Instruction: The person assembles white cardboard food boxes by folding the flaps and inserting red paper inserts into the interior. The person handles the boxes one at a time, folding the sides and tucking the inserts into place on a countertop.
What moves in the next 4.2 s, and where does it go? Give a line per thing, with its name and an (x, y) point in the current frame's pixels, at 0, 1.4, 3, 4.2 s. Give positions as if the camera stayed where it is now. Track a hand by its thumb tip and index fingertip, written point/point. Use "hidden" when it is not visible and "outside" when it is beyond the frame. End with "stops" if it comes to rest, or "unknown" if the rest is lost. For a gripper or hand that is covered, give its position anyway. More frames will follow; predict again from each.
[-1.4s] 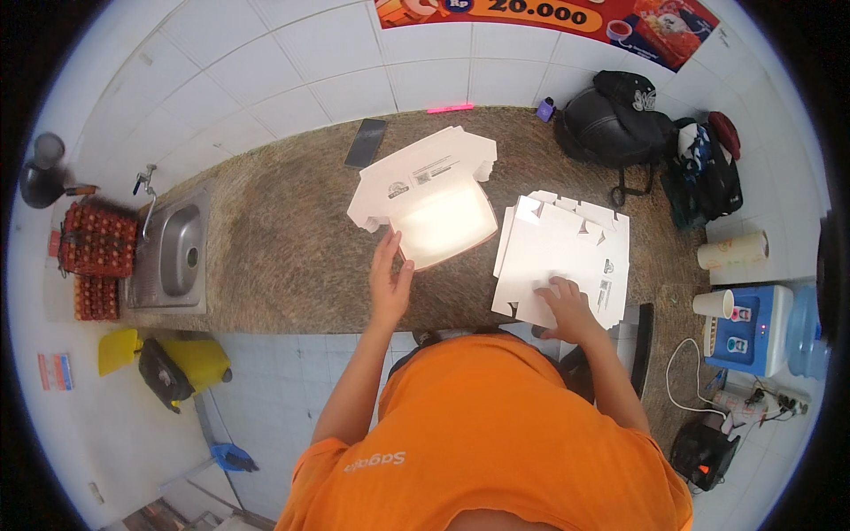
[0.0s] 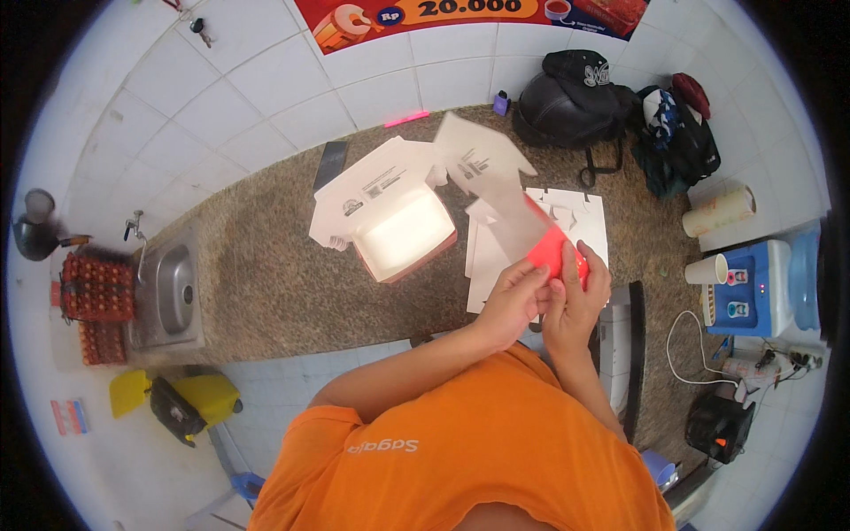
red and white cardboard food box: (518, 216) (523, 226) (496, 307) (398, 208)
left hand: (545, 272)/(558, 259) (508, 278)/(501, 247) (504, 319)/(485, 265) (375, 259)/(361, 232)
right hand: (548, 281)/(567, 244) (605, 257)/(623, 230) (520, 291)/(522, 296) (446, 183)/(442, 174)

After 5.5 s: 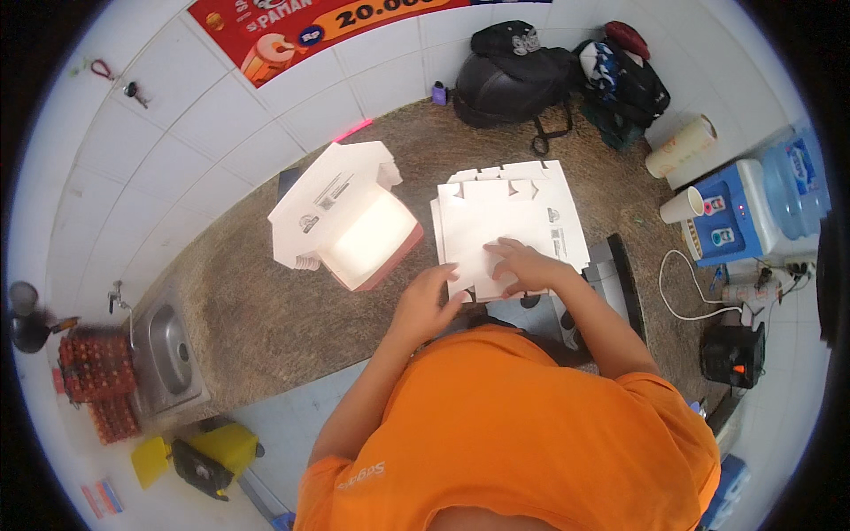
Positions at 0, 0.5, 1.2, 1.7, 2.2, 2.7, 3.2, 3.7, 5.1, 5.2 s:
red and white cardboard food box: (498, 236) (558, 189) (550, 199) (544, 200) (547, 198) (526, 208) (524, 201) (575, 286) (563, 229) (558, 232)
left hand: (460, 297)/(450, 269) (494, 227)/(501, 212) (480, 241)/(492, 226) (483, 236)/(495, 227) (486, 240)/(496, 229) (478, 240)/(495, 243) (479, 248)/(489, 237) (459, 295)/(454, 267) (465, 232)/(464, 214) (448, 228)/(454, 212)
right hand: (508, 296)/(498, 278) (487, 293)/(496, 245) (504, 262)/(507, 221) (502, 288)/(497, 254) (499, 268)/(508, 228) (510, 267)/(511, 256) (495, 266)/(499, 232) (505, 336)/(489, 318) (484, 315)/(503, 288) (497, 315)/(509, 280)

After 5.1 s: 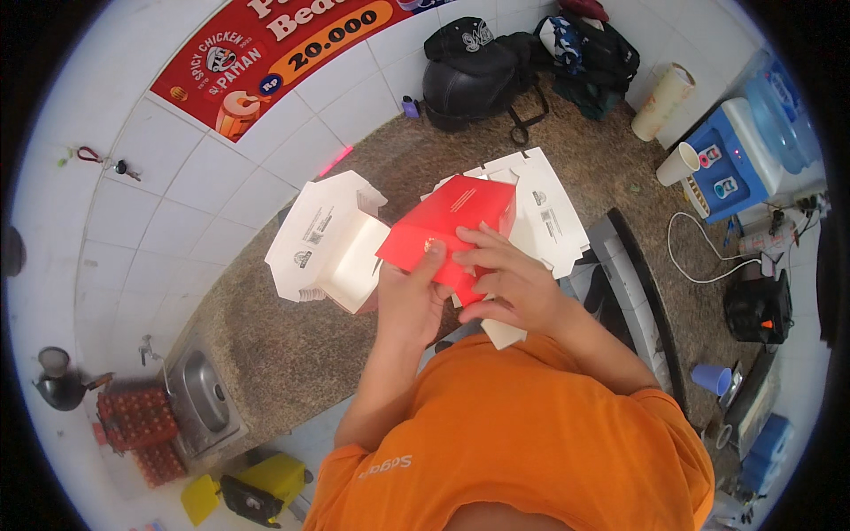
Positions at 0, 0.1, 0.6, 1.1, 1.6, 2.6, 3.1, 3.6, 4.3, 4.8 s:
red and white cardboard food box: (452, 239) (450, 242) (430, 250) (445, 229) (477, 280) (364, 192) (337, 248) (339, 251) (343, 241) (343, 241)
red and white cardboard food box: (531, 215) (531, 215) (531, 215) (531, 215) (531, 215) (531, 215) (531, 215) (531, 215) (493, 221) (539, 139)
left hand: (435, 244)/(434, 226) (420, 243)/(425, 226) (418, 248)/(426, 226) (472, 254)/(476, 249) (476, 284)/(454, 235) (345, 296)/(310, 287) (351, 297)/(330, 287) (352, 306)/(345, 285) (497, 296)/(499, 275) (454, 207)/(462, 196)
right hand: (468, 320)/(479, 291) (479, 318)/(482, 283) (480, 260)/(481, 245) (472, 280)/(474, 245) (510, 272)/(514, 253) (388, 206)/(384, 179) (387, 205)/(378, 192) (378, 210)/(380, 200) (526, 181)/(523, 185) (504, 291)/(491, 244)

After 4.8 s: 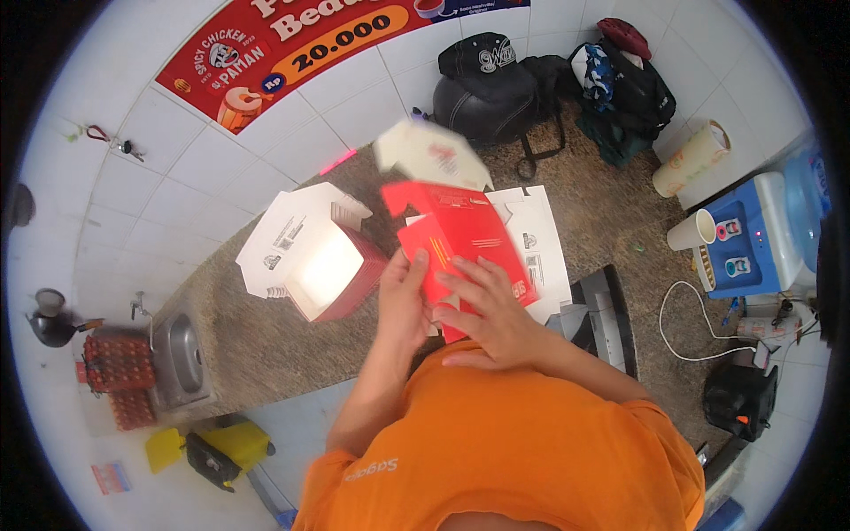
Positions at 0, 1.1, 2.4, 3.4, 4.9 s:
red and white cardboard food box: (454, 239) (452, 306) (422, 256) (484, 289) (330, 219)
left hand: (420, 247)/(432, 237) (426, 307)/(417, 280) (418, 246)/(419, 234) (473, 308)/(474, 293) (318, 303)/(304, 284)
right hand: (448, 347)/(440, 301) (460, 322)/(449, 298) (458, 277)/(469, 261) (494, 271)/(487, 241) (357, 216)/(355, 188)

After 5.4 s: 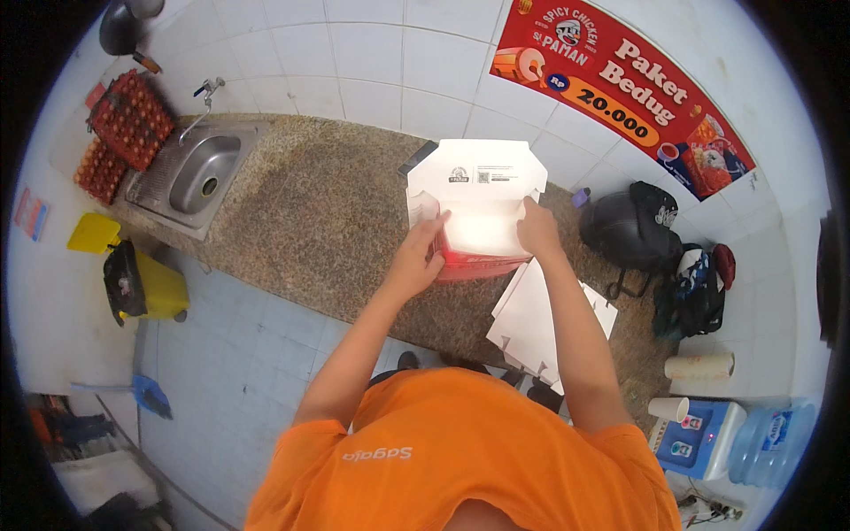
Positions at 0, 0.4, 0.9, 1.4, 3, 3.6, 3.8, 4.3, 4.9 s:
red and white cardboard food box: (542, 323) (542, 323) (542, 323) (554, 320) (552, 374) (576, 327) (558, 324) (587, 336) (552, 336)
left hand: (440, 251)/(447, 222) (437, 251)/(444, 234) (505, 350)/(517, 321) (505, 363)/(540, 338) (518, 365)/(531, 346) (497, 327)/(487, 288) (490, 339)/(496, 307) (530, 296)/(541, 286) (557, 318)/(569, 327)
right hand: (524, 218)/(524, 205) (507, 215)/(517, 214) (521, 368)/(521, 340) (566, 349)/(567, 342) (545, 385)/(556, 358) (596, 366)/(603, 343) (590, 352)/(596, 335) (567, 354)/(575, 350) (570, 350)/(570, 354)

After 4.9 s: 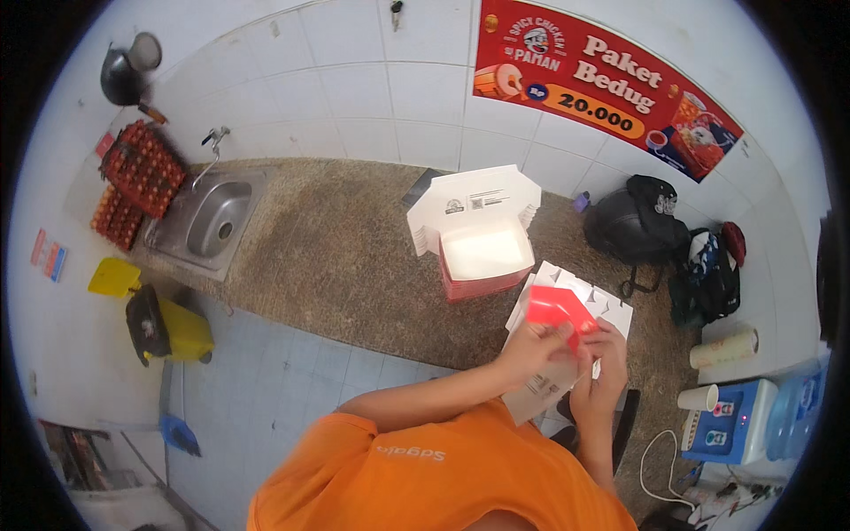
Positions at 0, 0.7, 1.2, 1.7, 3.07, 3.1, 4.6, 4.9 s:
red and white cardboard food box: (555, 332) (526, 384) (572, 343) (503, 204) (478, 230) stops
red and white cardboard food box: (584, 303) (584, 303) (584, 303) (584, 303) (584, 303) (584, 303) (631, 299) (640, 312)
left hand: (566, 320)/(581, 329) (526, 385)/(548, 344) (551, 407)/(564, 373) (454, 267)/(446, 243) (481, 459)/(495, 432) (474, 485)/(490, 459) (577, 338)/(584, 340) (559, 346)/(567, 334)
right hand: (582, 350)/(582, 353) (548, 388)/(547, 383) (572, 342)/(578, 318) (520, 224)/(532, 208) (532, 371)/(532, 338) (533, 376)/(533, 341) (570, 364)/(591, 335) (567, 365)/(595, 334)

